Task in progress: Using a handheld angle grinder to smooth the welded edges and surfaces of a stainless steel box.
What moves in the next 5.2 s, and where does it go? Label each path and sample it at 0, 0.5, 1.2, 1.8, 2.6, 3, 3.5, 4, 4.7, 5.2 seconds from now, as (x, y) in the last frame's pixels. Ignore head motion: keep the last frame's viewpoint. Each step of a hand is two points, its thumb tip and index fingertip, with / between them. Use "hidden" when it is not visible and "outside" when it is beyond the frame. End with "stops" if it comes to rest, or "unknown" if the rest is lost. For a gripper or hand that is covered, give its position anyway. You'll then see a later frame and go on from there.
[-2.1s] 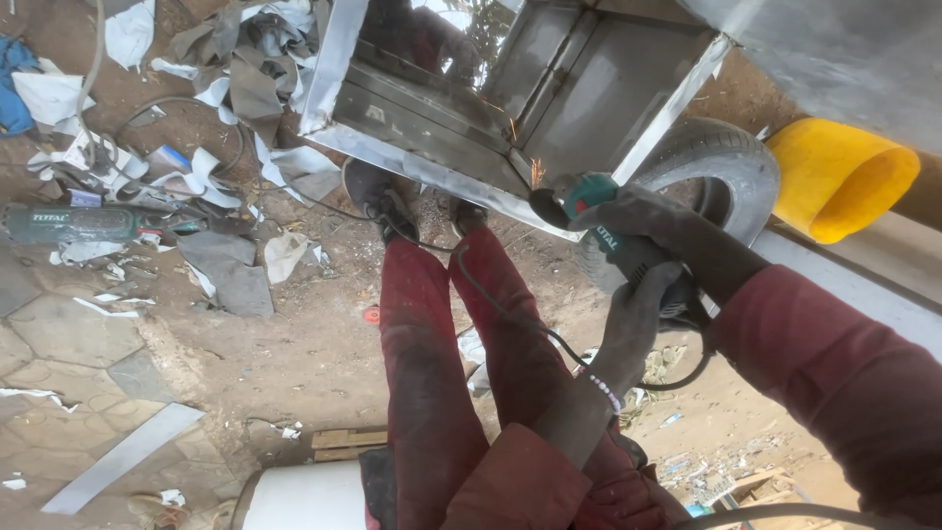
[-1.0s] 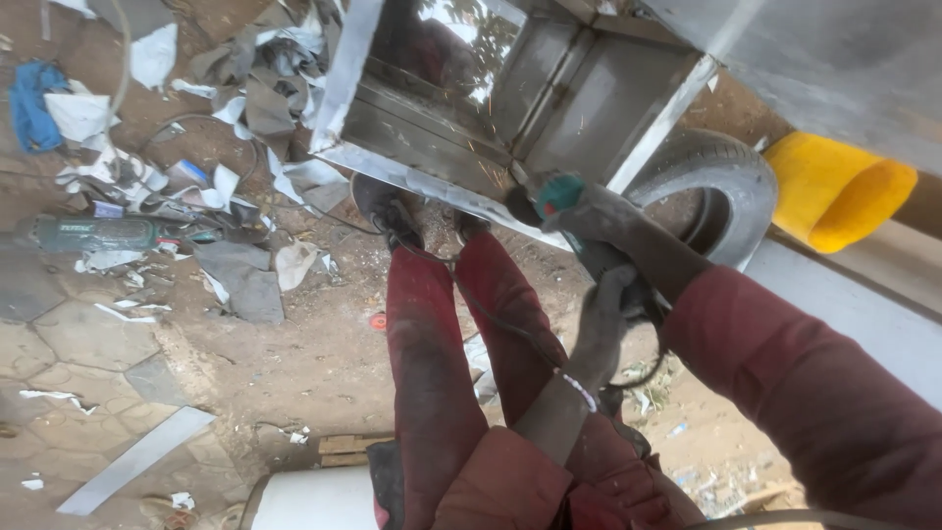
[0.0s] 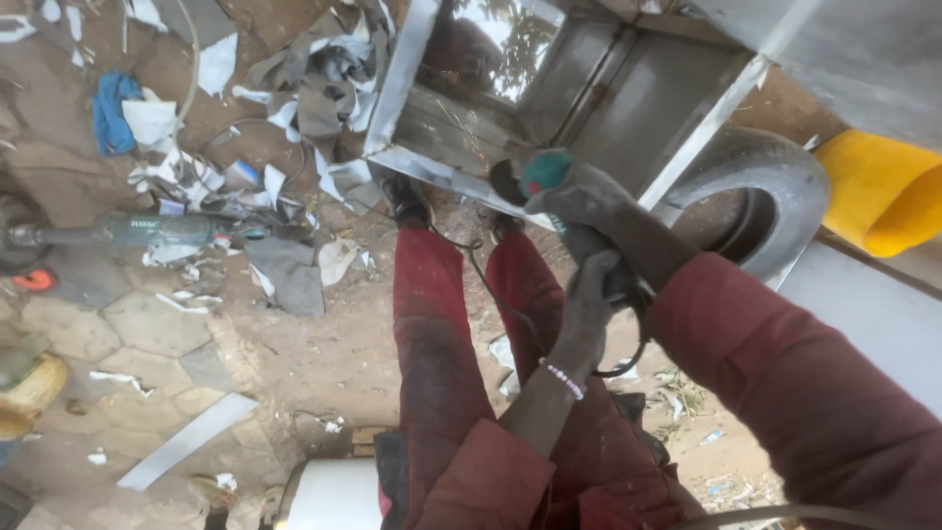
teal and black corded angle grinder: (571, 219) (556, 214) (495, 189) (486, 181) (488, 195) (491, 186) (490, 181) (521, 203) (605, 241) (577, 220)
left hand: (615, 251)/(626, 258) (602, 241)/(616, 256) (526, 209)/(548, 227) (510, 199)/(534, 221) (525, 213)/(542, 237) (529, 205)/(542, 225) (525, 202)/(537, 219) (562, 227)/(571, 249) (638, 259)/(646, 284) (612, 247)/(620, 257)
right hand: (517, 211)/(537, 191) (503, 200)/(529, 189) (449, 181)/(485, 171) (441, 176)/(479, 160) (443, 183)/(480, 170) (447, 172)/(482, 162) (446, 177)/(480, 161) (474, 190)/(503, 176) (558, 211)/(575, 205) (538, 211)/(561, 188)

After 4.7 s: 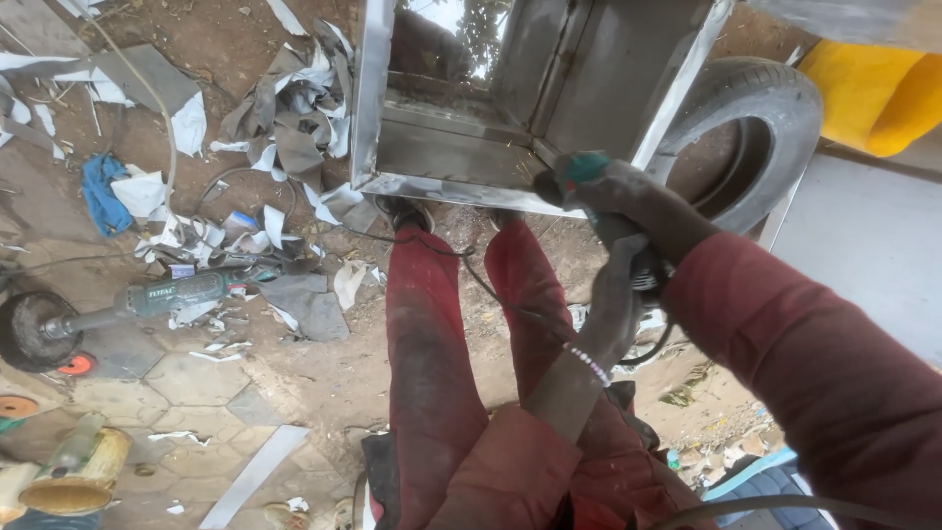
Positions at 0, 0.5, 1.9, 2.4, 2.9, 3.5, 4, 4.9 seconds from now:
teal and black corded angle grinder: (606, 215) (575, 201) (562, 204) (563, 205) (509, 194) (489, 186) (502, 189) (631, 211)
left hand: (642, 228)/(656, 250) (614, 224)/(625, 230) (597, 223)/(608, 235) (598, 221)/(609, 235) (547, 224)/(554, 225) (519, 211)/(535, 211) (534, 208)/(547, 211) (679, 237)/(688, 257)
right hand: (554, 194)/(570, 182) (535, 200)/(552, 170) (512, 195)/(535, 171) (509, 194)/(535, 170) (452, 196)/(472, 166) (448, 191)/(469, 165) (460, 190)/(484, 165) (597, 196)/(616, 191)

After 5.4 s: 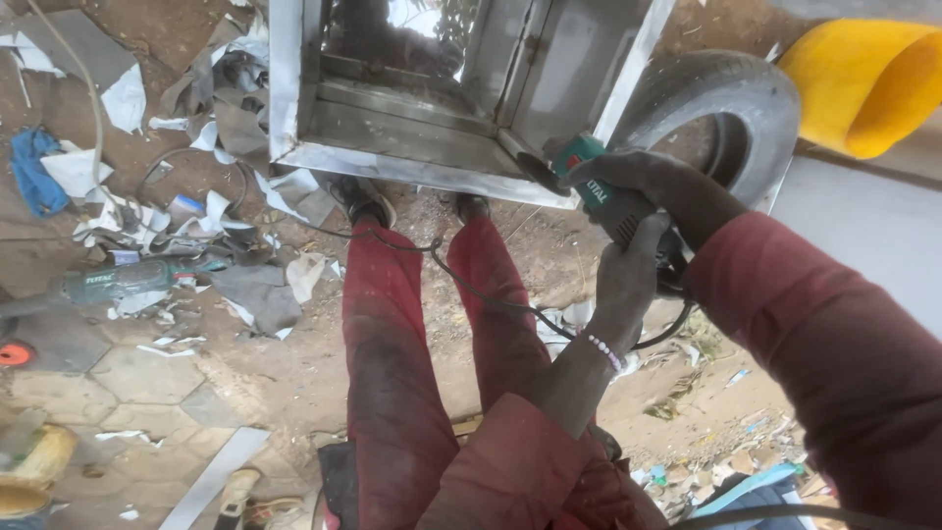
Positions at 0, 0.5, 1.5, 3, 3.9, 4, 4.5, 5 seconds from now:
teal and black corded angle grinder: (605, 197) (554, 207) (546, 253) (578, 256) (650, 97) (647, 96) (644, 65) (636, 77)
left hand: (687, 206)/(668, 242) (623, 234)/(614, 257) (544, 336)/(533, 320) (576, 341)/(552, 317) (681, 287)/(636, 287) (666, 289)/(620, 286) (585, 302)/(560, 299) (560, 297)/(537, 283)
right hand: (564, 186)/(584, 190) (515, 185)/(527, 186) (520, 237)/(551, 246) (563, 245)/(592, 251) (630, 122)/(659, 88) (630, 118)/(652, 87) (621, 93)/(647, 55) (622, 86)/(648, 48)

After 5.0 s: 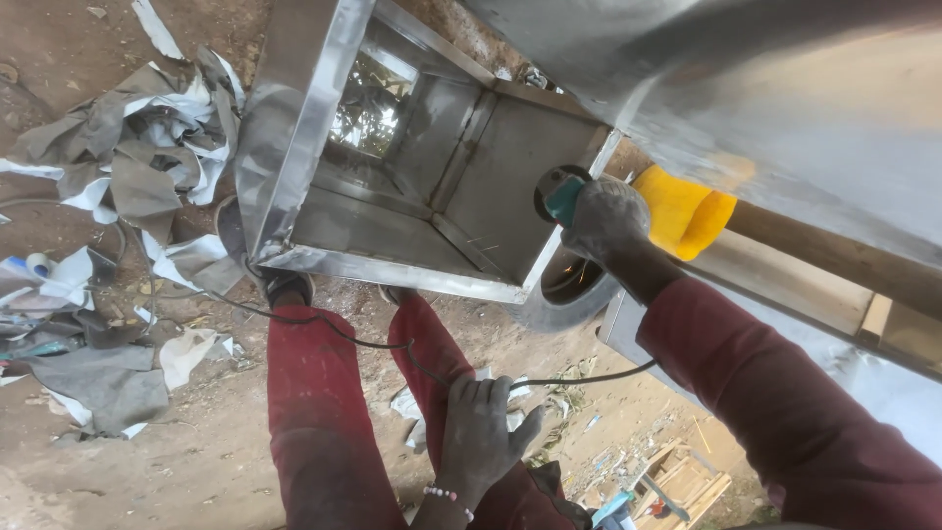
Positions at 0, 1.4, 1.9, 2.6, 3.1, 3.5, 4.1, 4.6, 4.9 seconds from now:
teal and black corded angle grinder: (589, 216) (581, 209) (585, 201) (592, 195) (595, 235) (536, 337) (381, 428) (372, 355) (342, 312)
left hand: (545, 408)/(512, 389) (535, 406)/(507, 387) (536, 404)/(508, 386) (536, 409)/(508, 392) (526, 413)/(498, 393) (393, 432)/(399, 394) (186, 500)/(224, 446) unknown
right hand: (580, 223)/(597, 195) (576, 222)/(585, 196) (578, 217)/(589, 187) (579, 219)/(596, 181) (579, 237)/(579, 221) (517, 312)/(522, 299) (358, 414)/(369, 365) (370, 313)/(366, 305) (316, 291)/(355, 257)

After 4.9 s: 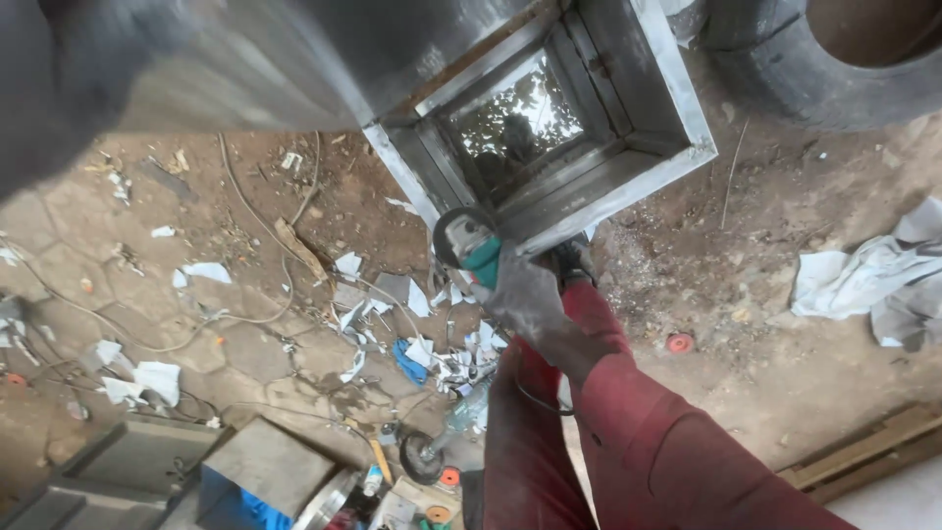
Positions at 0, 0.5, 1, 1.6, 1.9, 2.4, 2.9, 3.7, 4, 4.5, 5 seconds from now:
teal and black corded angle grinder: (497, 283) (466, 283) (461, 236) (445, 202) (440, 201) (419, 192) (418, 182) (422, 182) (422, 186) (422, 189) (433, 204)
right hand: (464, 283)/(487, 248) (434, 288)/(461, 258) (429, 211)/(446, 219) (414, 180)/(433, 180) (408, 183)/(432, 150) (389, 169)/(399, 147) (389, 161)/(402, 138) (397, 163)/(402, 146) (394, 171)/(414, 133) (394, 174)/(401, 138) (412, 191)/(411, 163)

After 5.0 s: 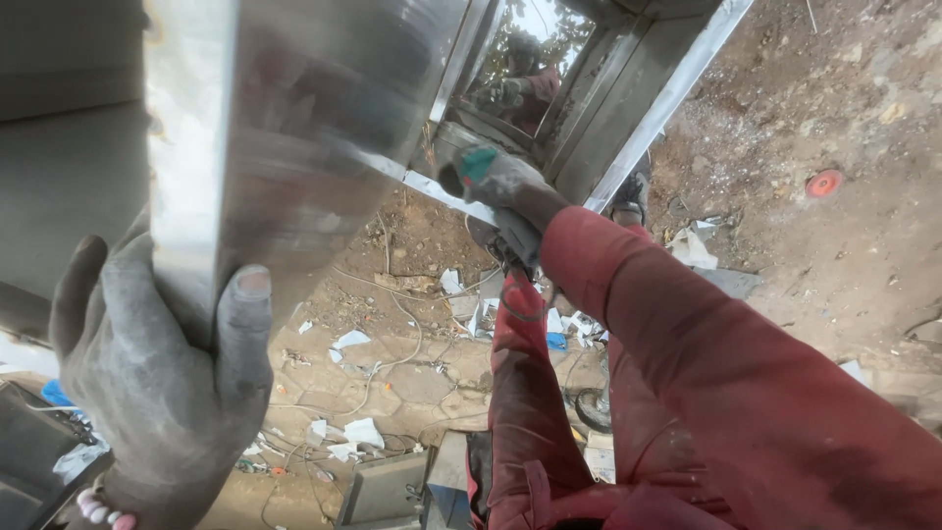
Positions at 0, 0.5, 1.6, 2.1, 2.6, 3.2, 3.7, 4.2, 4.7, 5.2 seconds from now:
teal and black corded angle grinder: (496, 200) (497, 196) (509, 203) (529, 217) (546, 216) (527, 205) stops
left hand: (254, 277)/(164, 241) (254, 269)/(164, 235) (248, 275)/(166, 239) (251, 275)/(170, 228) (261, 276)/(169, 226) (259, 273)/(170, 227) (262, 270)/(176, 228) (253, 269)/(174, 222) (254, 267)/(175, 220) (254, 272)/(165, 223)
right hand: (472, 201)/(458, 176) (465, 199)/(475, 183) (478, 203)/(476, 170) (498, 217)/(490, 199) (510, 218)/(524, 209) (497, 208)/(514, 196) (503, 208)/(523, 197) (503, 209)/(523, 201) (498, 207)/(519, 199) (494, 213)/(514, 199)

